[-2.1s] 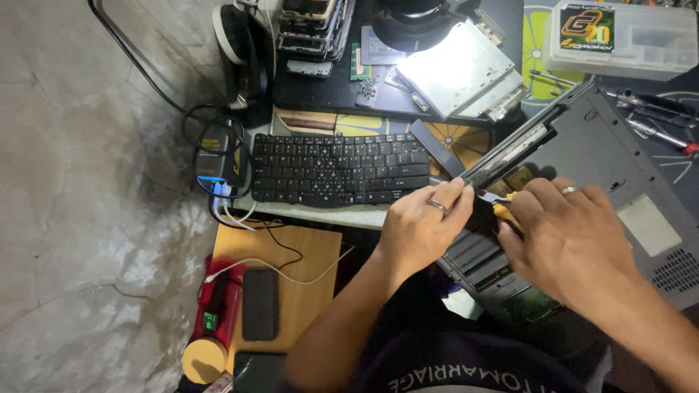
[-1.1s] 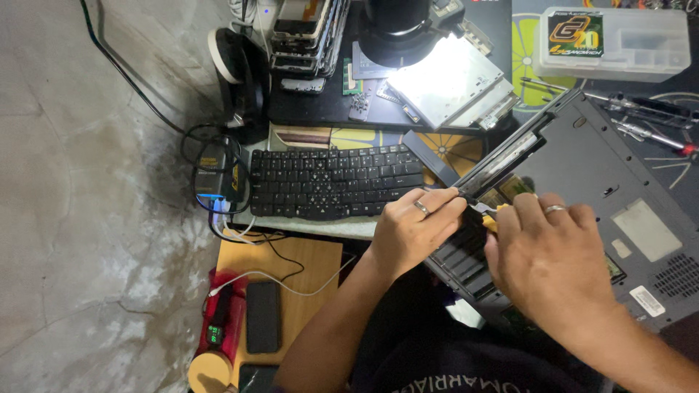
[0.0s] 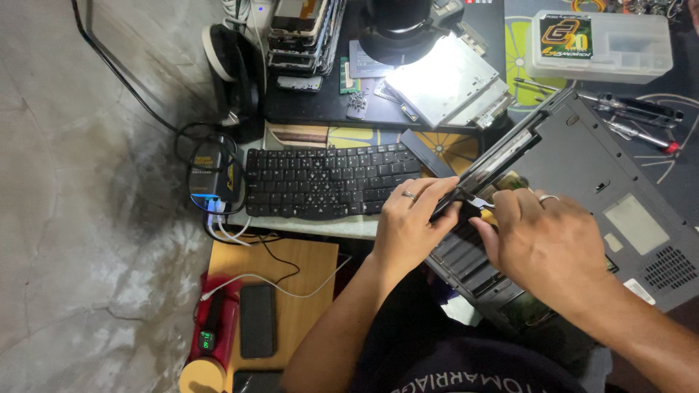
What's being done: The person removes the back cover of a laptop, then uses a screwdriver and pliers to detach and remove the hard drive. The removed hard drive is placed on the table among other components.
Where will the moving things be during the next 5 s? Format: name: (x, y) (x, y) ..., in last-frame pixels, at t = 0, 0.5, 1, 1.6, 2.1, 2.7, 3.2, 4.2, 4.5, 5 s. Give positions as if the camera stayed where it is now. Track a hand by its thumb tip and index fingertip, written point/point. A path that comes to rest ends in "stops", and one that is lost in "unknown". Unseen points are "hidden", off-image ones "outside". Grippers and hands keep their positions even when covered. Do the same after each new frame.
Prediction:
gray laptop: (570, 226) (571, 224) (572, 222) (565, 220) (567, 224) (570, 224) (570, 223) (582, 242) (575, 239) (571, 238)
yellow-handled pliers: (488, 214) (498, 217) (507, 215) (512, 198) (514, 200) (524, 218) (538, 240) outside outside outside
left hand: (455, 203)/(453, 180) (456, 201)/(453, 181) (453, 201)/(452, 181) (452, 201)/(452, 182) (452, 203)/(452, 183) (449, 202)/(450, 186) (448, 205)/(459, 184) (563, 180)/(550, 146) (570, 159)/(539, 149) (547, 143)/(524, 164)
right hand: (480, 225)/(510, 221) (475, 224)/(501, 206) (476, 221)/(497, 203) (483, 218)/(507, 201) (488, 215)/(501, 189) (470, 226)/(494, 212) (475, 256)/(505, 235) (658, 251)/(698, 266) (666, 236)/(698, 251) (662, 233)/(696, 248)

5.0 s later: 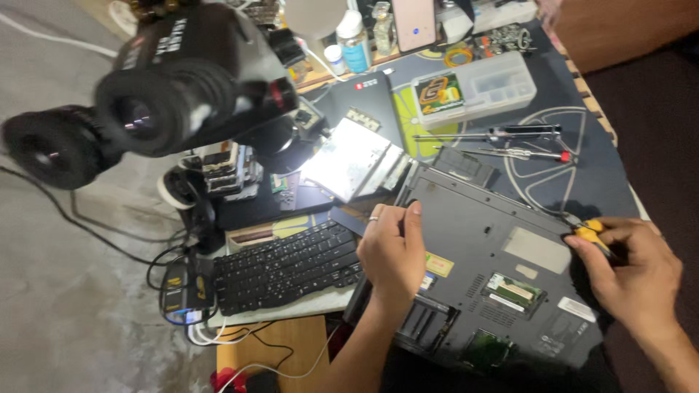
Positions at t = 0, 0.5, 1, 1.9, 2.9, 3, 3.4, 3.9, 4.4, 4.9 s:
gray laptop: (483, 273) (486, 286) (471, 289) (461, 294) (519, 340) (535, 354) (547, 380) (527, 357) (513, 324) (511, 317)
yellow-handled pliers: (590, 231) (541, 188) (517, 185) (518, 189) (529, 182) stops
left hand: (417, 205)/(410, 224) (402, 205)/(400, 216) (394, 216)/(396, 217) (441, 253)/(401, 228) (424, 308)/(400, 294) (438, 326)/(412, 309) (454, 355)/(428, 333) (397, 318)/(392, 310) (390, 295)/(390, 296) (400, 297)/(385, 290)
right hand: (571, 242)/(605, 248) (535, 201)/(554, 195) (517, 203)/(529, 192) (529, 197)/(538, 188) (572, 311)/(579, 282) (587, 322)/(594, 290) (606, 382)/(606, 318) (608, 345)/(600, 303) (621, 346)/(638, 298) (633, 323)/(661, 259)

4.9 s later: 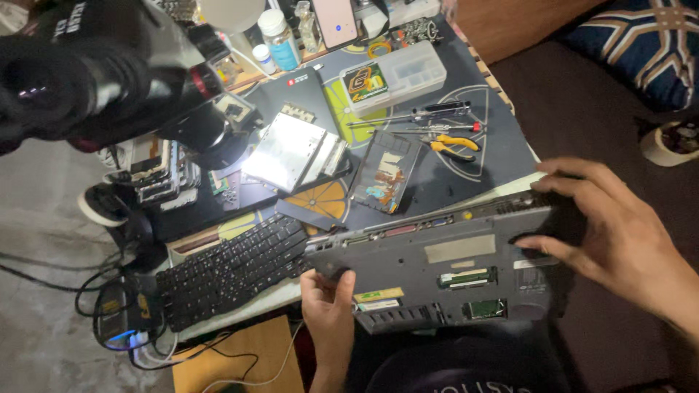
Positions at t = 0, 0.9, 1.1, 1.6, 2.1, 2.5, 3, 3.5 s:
gray laptop: (442, 267) (437, 271) (438, 275) (418, 301) (420, 290) (432, 321) (463, 303) (476, 299)
left hand: (347, 274)/(334, 272) (363, 288)/(320, 280) (363, 290)/(309, 275) (370, 305)/(334, 269) (378, 298)/(342, 260) (452, 284)/(423, 248) (486, 253)/(473, 222) (502, 235)/(479, 219)
right hand: (534, 246)/(543, 186) (535, 253)/(558, 203) (539, 253)/(561, 209) (498, 262)/(503, 223) (479, 222)/(490, 187) (473, 266)/(475, 227) (524, 241)/(522, 188) (531, 222)/(519, 192)

